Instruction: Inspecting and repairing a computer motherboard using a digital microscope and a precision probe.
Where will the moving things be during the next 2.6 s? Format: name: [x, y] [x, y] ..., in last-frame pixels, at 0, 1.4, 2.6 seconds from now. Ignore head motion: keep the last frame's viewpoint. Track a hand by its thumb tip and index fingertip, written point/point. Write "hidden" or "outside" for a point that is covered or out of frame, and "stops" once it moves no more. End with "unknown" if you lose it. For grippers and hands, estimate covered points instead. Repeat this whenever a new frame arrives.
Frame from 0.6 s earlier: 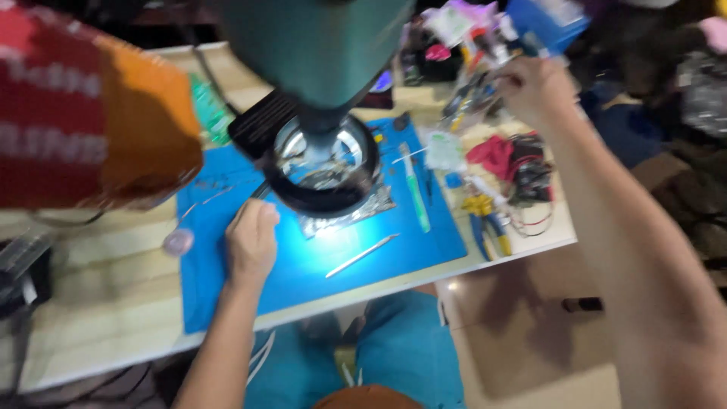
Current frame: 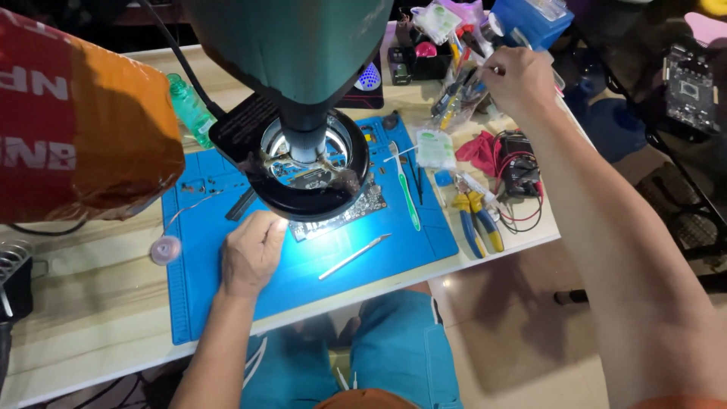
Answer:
slim metal tweezers: [479, 80] [484, 136] [385, 321]
left hand: [278, 223]/[278, 232] [304, 240]/[301, 237] [338, 342]/[344, 334]
right hand: [483, 67]/[486, 70] [513, 127]/[512, 148] [355, 334]/[352, 322]

